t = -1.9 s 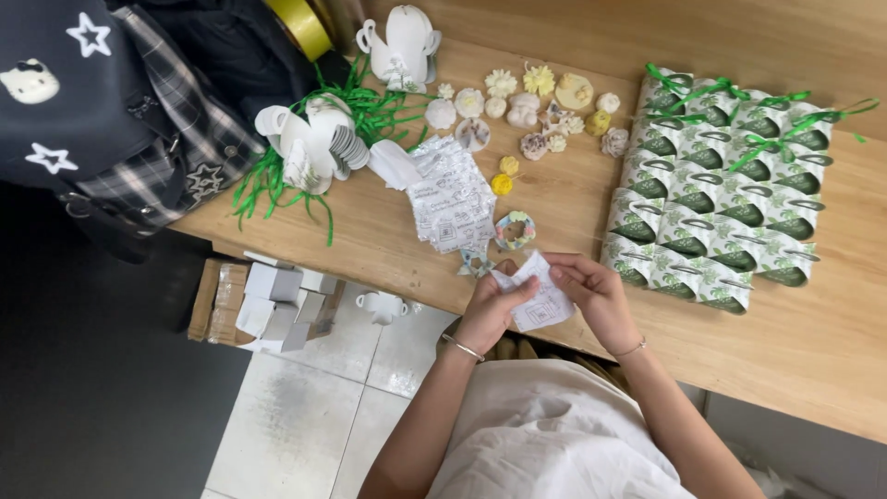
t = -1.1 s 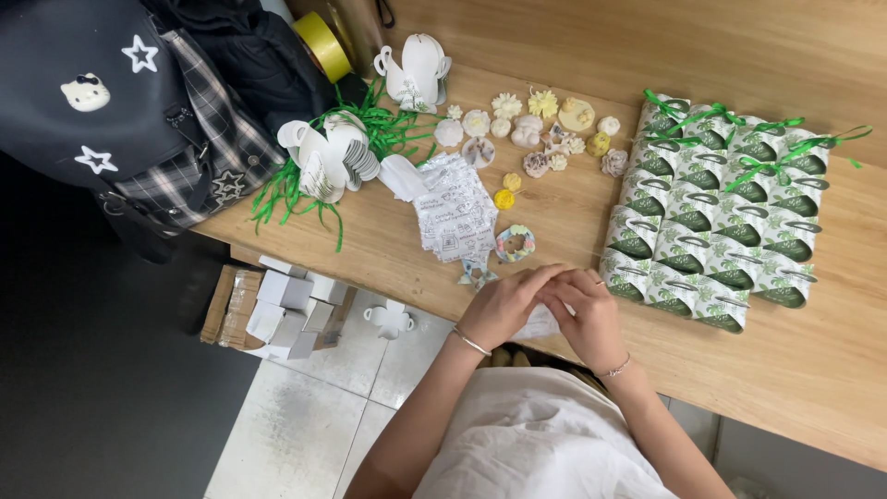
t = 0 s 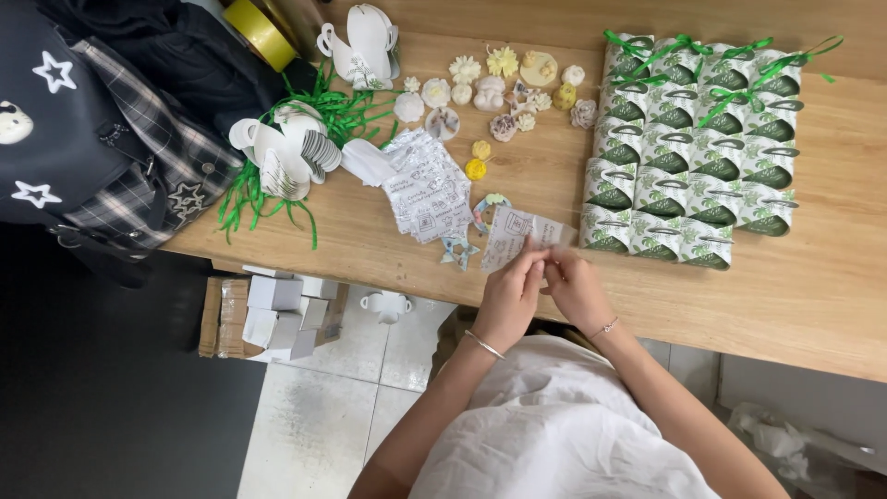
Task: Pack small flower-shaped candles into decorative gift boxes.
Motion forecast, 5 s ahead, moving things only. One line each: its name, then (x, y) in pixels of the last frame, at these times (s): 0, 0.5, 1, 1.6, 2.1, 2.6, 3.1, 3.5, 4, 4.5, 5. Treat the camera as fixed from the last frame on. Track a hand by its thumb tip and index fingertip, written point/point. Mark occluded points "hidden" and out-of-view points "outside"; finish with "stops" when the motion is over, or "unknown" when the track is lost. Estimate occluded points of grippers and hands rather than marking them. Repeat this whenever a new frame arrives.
cream flower candle: (525, 122) (525, 122) (525, 122) (525, 122) (525, 122) (525, 122) (528, 114) (544, 114) (590, 153) (585, 173) (579, 172)
printed clear plastic bag: (525, 240) (522, 235) (514, 249) (517, 252) (527, 284) (465, 263) (452, 255) (453, 253) (483, 281) (494, 306) (495, 309)
left hand: (539, 263)/(545, 252) (538, 264)/(535, 261) (544, 270)/(535, 273) (565, 284)/(552, 262) (537, 308)/(536, 246) (480, 278)/(464, 242) (466, 265)/(449, 236) (468, 261)/(451, 231) (493, 298)/(482, 259) (507, 321)/(491, 284) (506, 325)/(494, 289)
right hand: (550, 263)/(541, 257) (537, 265)/(533, 258) (538, 270)/(529, 259) (539, 275)/(538, 272) (524, 288)/(519, 280) (561, 176)/(563, 168) (522, 131)/(541, 114) (535, 131)/(557, 121) (591, 168)/(597, 144) (599, 173)/(587, 169) (588, 186)/(589, 148)

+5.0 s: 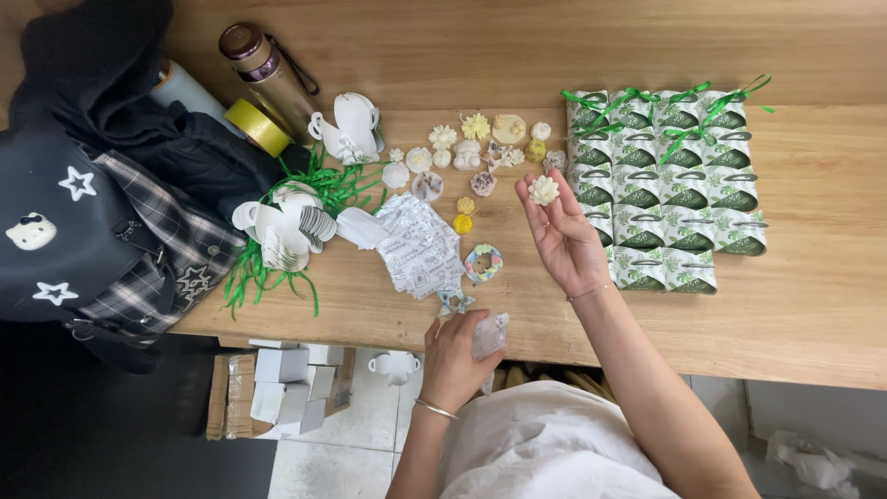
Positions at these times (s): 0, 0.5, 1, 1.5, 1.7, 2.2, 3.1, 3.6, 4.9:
cream flower candle: (543, 190) (548, 196) (565, 195) (558, 200) (552, 203) (558, 212) (517, 260) (519, 267) hidden
printed clear plastic bag: (489, 335) (488, 335) (484, 334) (483, 335) (486, 332) (487, 329) (495, 286) (508, 276) (517, 261)
left hand: (502, 350)/(485, 315) (499, 352)/(484, 316) (495, 348)/(480, 314) (495, 350)/(478, 315) (495, 348)/(477, 308) (502, 346)/(477, 299) (512, 311)/(475, 242) (532, 329)/(474, 232) (511, 263)/(507, 246)
right hand: (558, 205)/(554, 171) (554, 212)/(555, 175) (565, 214)/(559, 181) (555, 215)/(555, 184) (550, 219)/(550, 188) (545, 219)/(566, 214) (520, 279)/(518, 256) (524, 288)/(512, 262) (557, 230)/(516, 260)

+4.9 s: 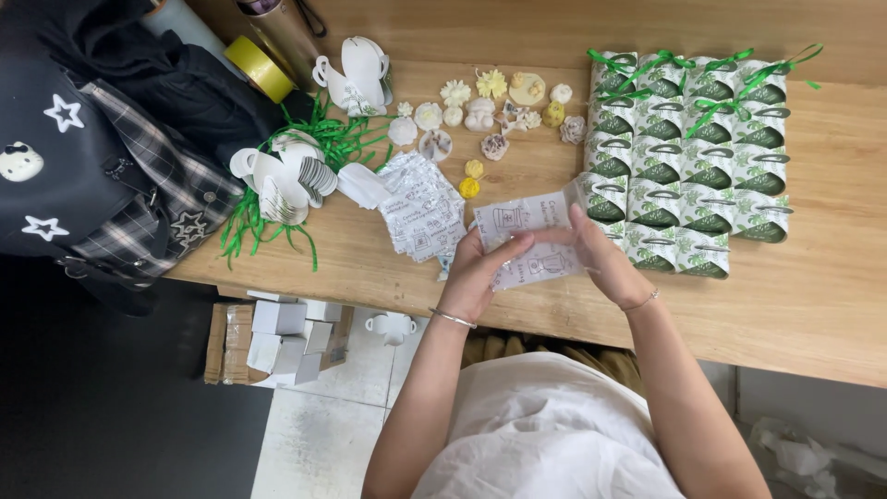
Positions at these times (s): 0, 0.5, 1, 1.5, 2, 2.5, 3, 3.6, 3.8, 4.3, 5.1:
cream flower candle: hidden (502, 242) (533, 260) (532, 254) (536, 258) (545, 262) (532, 269) (513, 273) hidden hidden hidden
printed clear plastic bag: (531, 240) (514, 217) (535, 238) (534, 237) (536, 238) (541, 238) (526, 250) (505, 263) (498, 268) (495, 268) (499, 276)
left hand: (525, 241)/(522, 222) (492, 222)/(486, 200) (529, 240)/(504, 187) (517, 230)/(493, 180) (541, 262)/(501, 188) (541, 276)/(536, 228) (529, 283)/(514, 243) (509, 289)/(493, 262) (504, 299)/(484, 262) (497, 291)/(480, 248) (496, 273)/(494, 263)
right hand: (579, 210)/(530, 238) (572, 215)/(577, 186) (572, 226)/(580, 184) (581, 216)/(578, 198) (578, 210)/(575, 208) (582, 208)/(579, 196) (551, 264)/(546, 224) (535, 274)/(531, 260) (530, 277)/(526, 264) (512, 288)/(507, 263) (523, 284)/(513, 267)

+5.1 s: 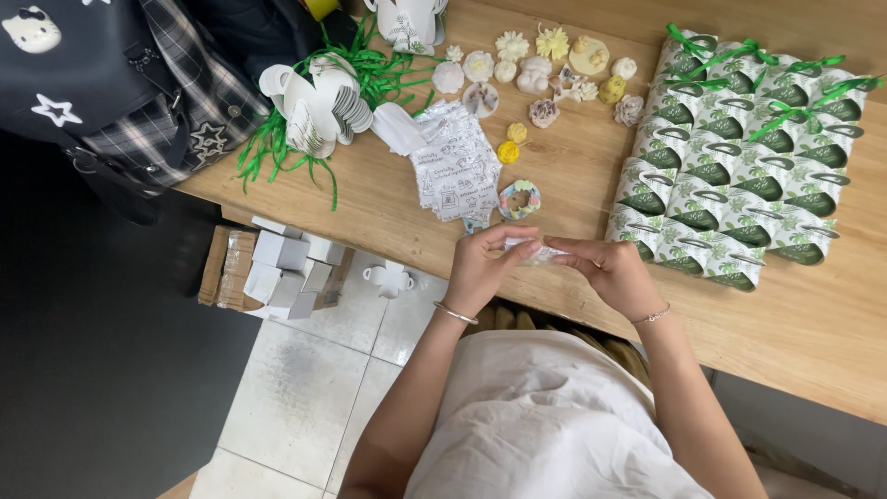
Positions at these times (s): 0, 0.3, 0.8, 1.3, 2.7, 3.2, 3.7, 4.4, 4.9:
cream flower candle: hidden (555, 258) hidden hidden (658, 234) (566, 236) (557, 244) (556, 251) (557, 255)
printed clear plastic bag: (538, 251) (552, 255) (555, 256) (555, 262) (665, 225) (571, 231) (559, 242) stops
leaf-print folding gift box: (309, 107) (309, 107) (309, 107) (301, 101) (565, 224) (563, 251) (567, 244) (566, 253) (567, 260)
left hand: (537, 247)/(535, 236) (533, 258)/(519, 239) (373, 145)/(364, 141) (337, 107)/(334, 110) (545, 266)/(562, 264) (551, 261)/(552, 242) (548, 287)/(543, 251) (564, 207)/(559, 198) (557, 250)/(554, 218)
right hand: (560, 263)/(553, 244) (579, 261)/(569, 249) (583, 267)/(584, 256) (578, 271)/(578, 260) (681, 242)/(678, 236) (586, 248)/(588, 242) (570, 254)/(583, 242) (557, 259)/(575, 248) (556, 261)/(576, 248)

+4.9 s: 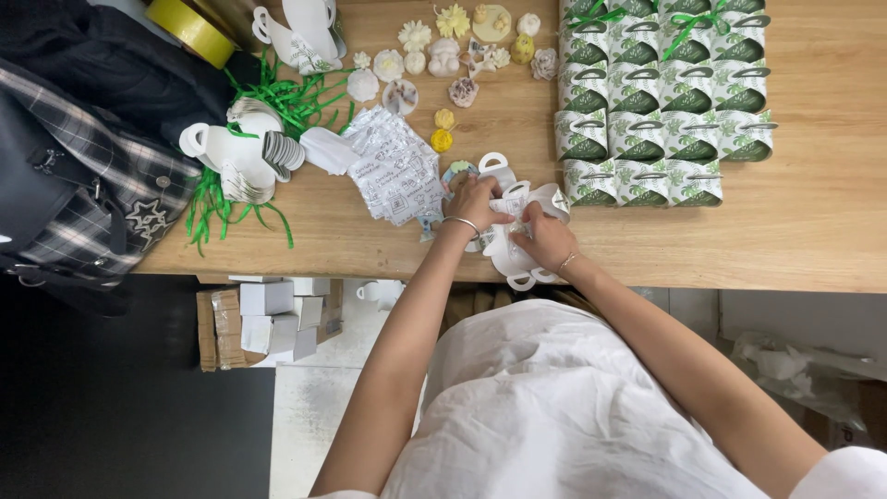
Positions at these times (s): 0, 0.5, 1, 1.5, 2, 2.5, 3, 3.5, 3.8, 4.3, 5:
printed clear plastic bag: (514, 216) (520, 237) (518, 228) hidden hidden hidden hidden hidden hidden hidden hidden
left hand: (511, 223)/(499, 193) (506, 220)/(498, 198) (504, 211)/(491, 197) (502, 204)/(499, 199) (522, 242)/(494, 222) (515, 242)/(495, 207) (518, 242)/(508, 207) (517, 234)/(505, 204) (511, 229)/(510, 216) (511, 231)/(514, 222) (513, 226)/(506, 217)
right hand: (512, 235)/(528, 217) (531, 274)/(528, 226) (541, 253)/(537, 249) (539, 223)/(527, 216) (536, 219)/(533, 201) (523, 224)/(523, 213) (526, 223)/(522, 203) (537, 220)/(530, 196) (535, 223)/(529, 195) (539, 224)/(530, 193) (530, 225)/(522, 214)

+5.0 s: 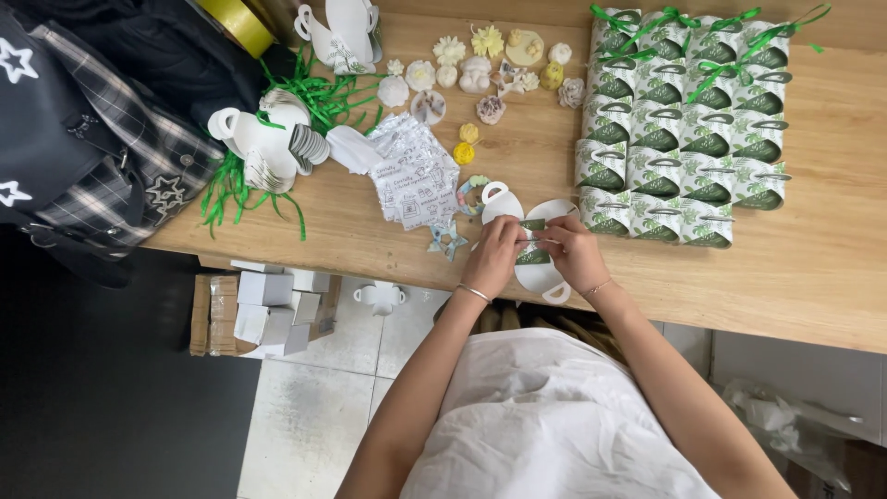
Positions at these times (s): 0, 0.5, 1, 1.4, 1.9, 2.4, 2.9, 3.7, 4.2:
leaf-print folding gift box: (532, 241) (535, 241) (531, 238) (529, 241) (525, 249) (721, 204) (775, 227) (756, 236) (756, 236)
left hand: (526, 244)/(520, 234) (527, 245)/(523, 239) (525, 247)/(523, 236) (528, 257)/(520, 228) (522, 281)/(503, 220) (520, 280)/(513, 244) (521, 287)/(515, 251) (441, 242)/(432, 218) (425, 231)/(426, 227)
right hand: (542, 244)/(535, 233) (563, 243)/(562, 222) (536, 253)/(533, 240) (536, 251)/(534, 245) (534, 254)/(529, 239) (749, 219)/(737, 208) (803, 237)/(791, 226) (659, 225)/(647, 223) (568, 243)/(558, 242)

